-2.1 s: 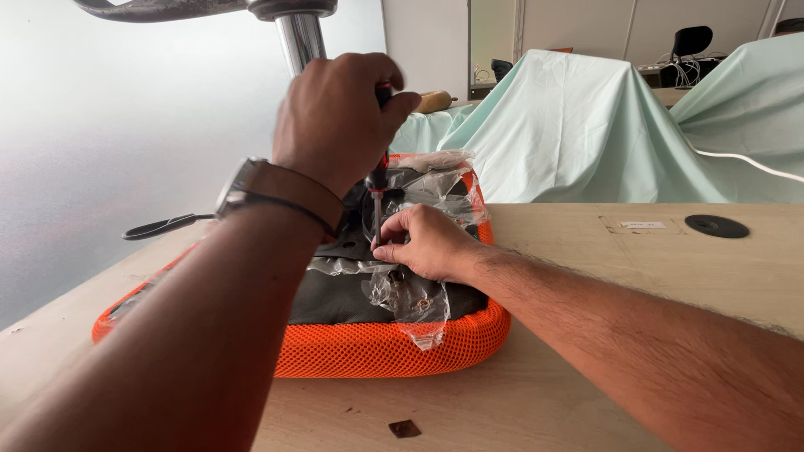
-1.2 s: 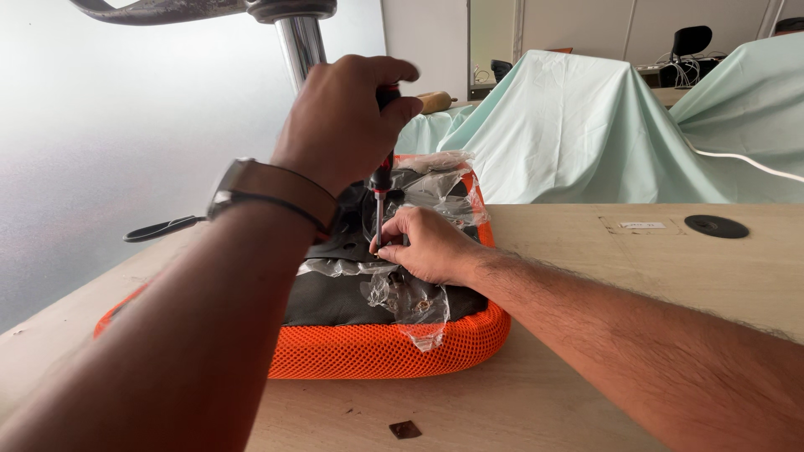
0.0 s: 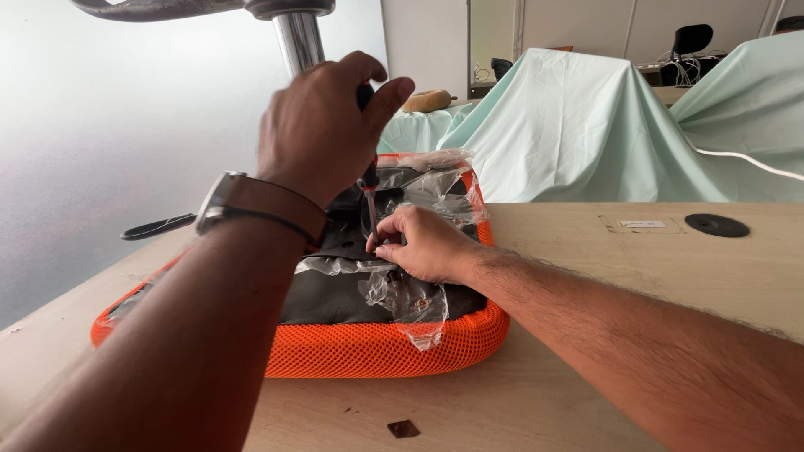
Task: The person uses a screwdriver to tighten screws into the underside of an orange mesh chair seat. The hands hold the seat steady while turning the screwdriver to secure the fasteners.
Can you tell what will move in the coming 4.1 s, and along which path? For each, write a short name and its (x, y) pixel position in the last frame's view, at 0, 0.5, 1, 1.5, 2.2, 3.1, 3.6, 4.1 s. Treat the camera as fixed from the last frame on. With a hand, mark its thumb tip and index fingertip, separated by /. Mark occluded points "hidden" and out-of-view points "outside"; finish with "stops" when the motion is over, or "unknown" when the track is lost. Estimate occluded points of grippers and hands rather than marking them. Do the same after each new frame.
left hand: (398, 94)/(374, 92) (410, 96)/(383, 78) (403, 94)/(379, 83) (396, 101)/(365, 82) (407, 89)/(410, 40) (404, 89)/(397, 55) (392, 96)/(397, 72) (383, 72)/(366, 70)

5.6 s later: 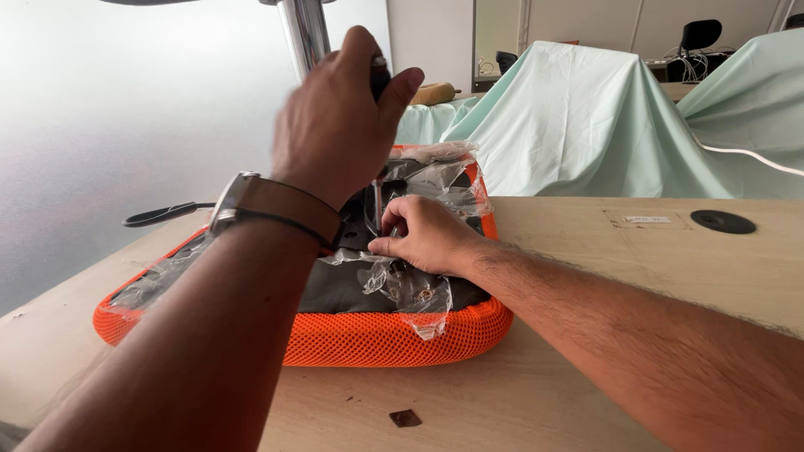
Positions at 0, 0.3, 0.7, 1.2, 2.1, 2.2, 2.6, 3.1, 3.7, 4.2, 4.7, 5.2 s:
red and black screwdriver: (381, 167) (389, 169) (384, 150) (406, 154) (378, 158) (386, 152) (387, 171) (387, 158) (380, 182) (379, 162) (371, 164) (381, 173)
left hand: (412, 79)/(370, 79) (420, 85)/(421, 63) (409, 85)/(410, 32) (423, 85)/(433, 66) (401, 76)/(376, 63) (411, 94)/(410, 67) (426, 84)/(384, 65) (395, 76)/(399, 30) (397, 80)/(370, 65) (409, 99)/(382, 57) (372, 72)/(347, 71) (431, 90)/(384, 72)

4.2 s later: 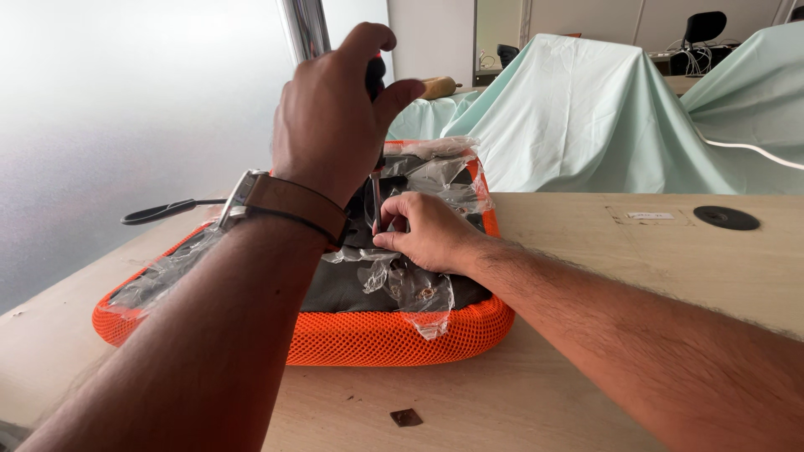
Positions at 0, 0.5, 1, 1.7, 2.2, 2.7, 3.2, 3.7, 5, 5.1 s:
red and black screwdriver: (378, 161) (371, 163) (381, 171) (363, 142) (377, 142) (373, 141) (385, 142) (386, 146) (385, 163) (385, 154)
left hand: (408, 97)/(381, 56) (371, 71)/(346, 71) (430, 89)/(383, 71) (389, 79)/(344, 34) (404, 77)/(392, 23) (398, 90)/(380, 45) (406, 82)/(383, 55) (406, 97)/(390, 28) (401, 50)/(380, 52) (415, 55)/(400, 54)

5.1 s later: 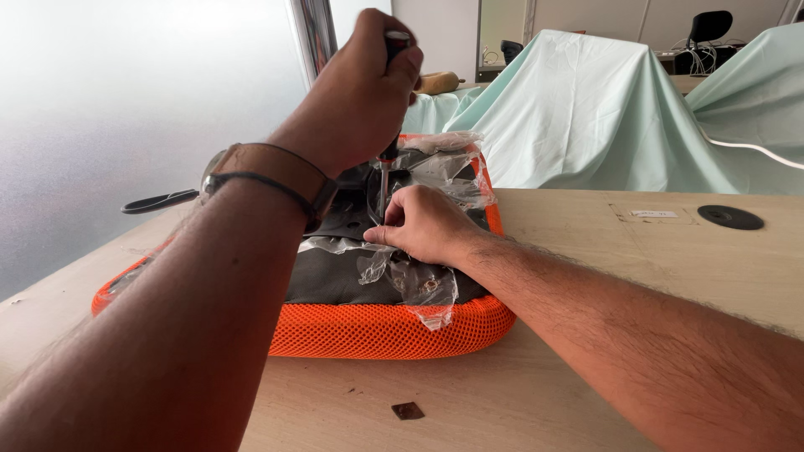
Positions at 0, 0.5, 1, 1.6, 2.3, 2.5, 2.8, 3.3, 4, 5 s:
red and black screwdriver: (389, 146) (394, 156) (363, 134) (328, 141) (365, 151) (366, 159) (368, 158) (374, 131) (412, 140) (404, 126)
small metal screw: hidden hidden hidden hidden (430, 244) (424, 258) (420, 268) (427, 268) (432, 271) (434, 271)
left hand: (423, 45)/(407, 44) (433, 41)/(418, 30) (402, 42)/(353, 35) (334, 36)/(312, 46) (384, 52)/(360, 68) (395, 53)/(365, 66) (395, 65)/(363, 73) (385, 0)/(363, 50) (443, 29)/(426, 32) (424, 15)/(404, 40)
right hand: (372, 241)/(395, 234) (370, 242)/(394, 233) (373, 227)/(382, 227) (415, 254)/(417, 249) (433, 245)/(422, 235) (428, 267)/(412, 252) (425, 280)/(412, 265) (427, 286)/(421, 270) (429, 291)/(428, 285) (426, 292)/(428, 289)

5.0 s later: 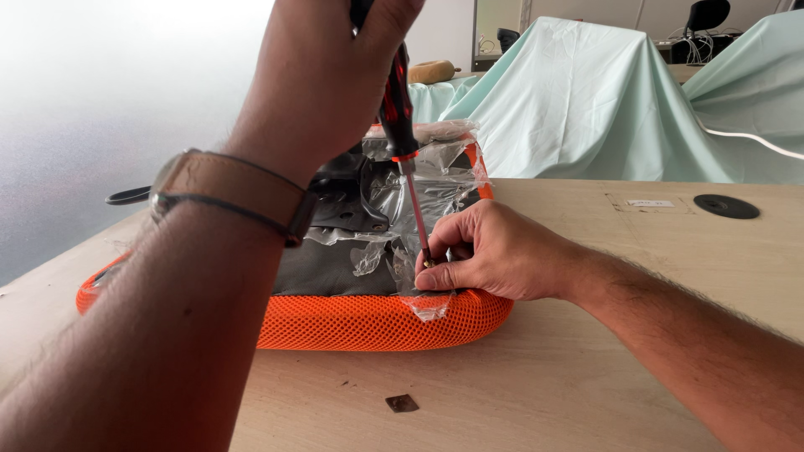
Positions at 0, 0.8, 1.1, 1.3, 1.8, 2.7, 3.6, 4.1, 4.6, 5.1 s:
red and black screwdriver: (396, 113) (378, 163) (385, 158) (385, 157) (385, 146) (383, 123) (386, 123) (395, 130) (410, 120) (413, 119)
small metal screw: (428, 264) (437, 244) (422, 254) (421, 260) (427, 261) (424, 264) (418, 264) stops
left hand: outside/(394, 22) (377, 76)/(336, 34) (389, 71)/(349, 27) (389, 72)/(352, 26) (400, 78)/(375, 22) (394, 13)/(390, 36) (400, 17)/(392, 32) (410, 40)/(385, 19) (401, 7)/(392, 55) (415, 8)/(425, 29)
right hand: (420, 286)/(422, 283) (433, 261)/(411, 248) (427, 266)/(414, 248) (427, 273)/(413, 254) (433, 270)/(426, 260) (432, 277)/(426, 266) (425, 278)/(416, 264) (415, 278)/(411, 265) (416, 277)/(411, 267) (412, 276)/(405, 268)

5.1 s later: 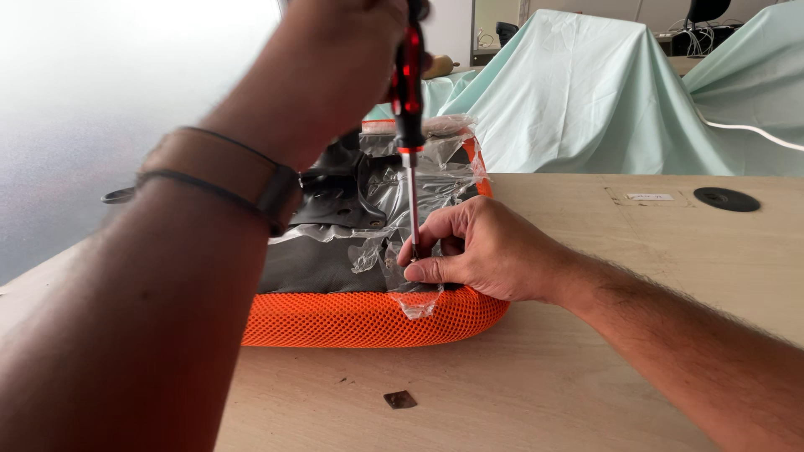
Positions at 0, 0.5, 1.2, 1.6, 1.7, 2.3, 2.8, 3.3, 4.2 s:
red and black screwdriver: (408, 116) (399, 118) (411, 120) (406, 121) (406, 122) (393, 129) (407, 125) (398, 124) (400, 124)
left hand: (409, 3)/(420, 24) (388, 16)/(398, 36) (448, 10)/(431, 29) outside/(431, 2) outside/(429, 7) outside (461, 14)/(415, 17) outside/(398, 10) outside

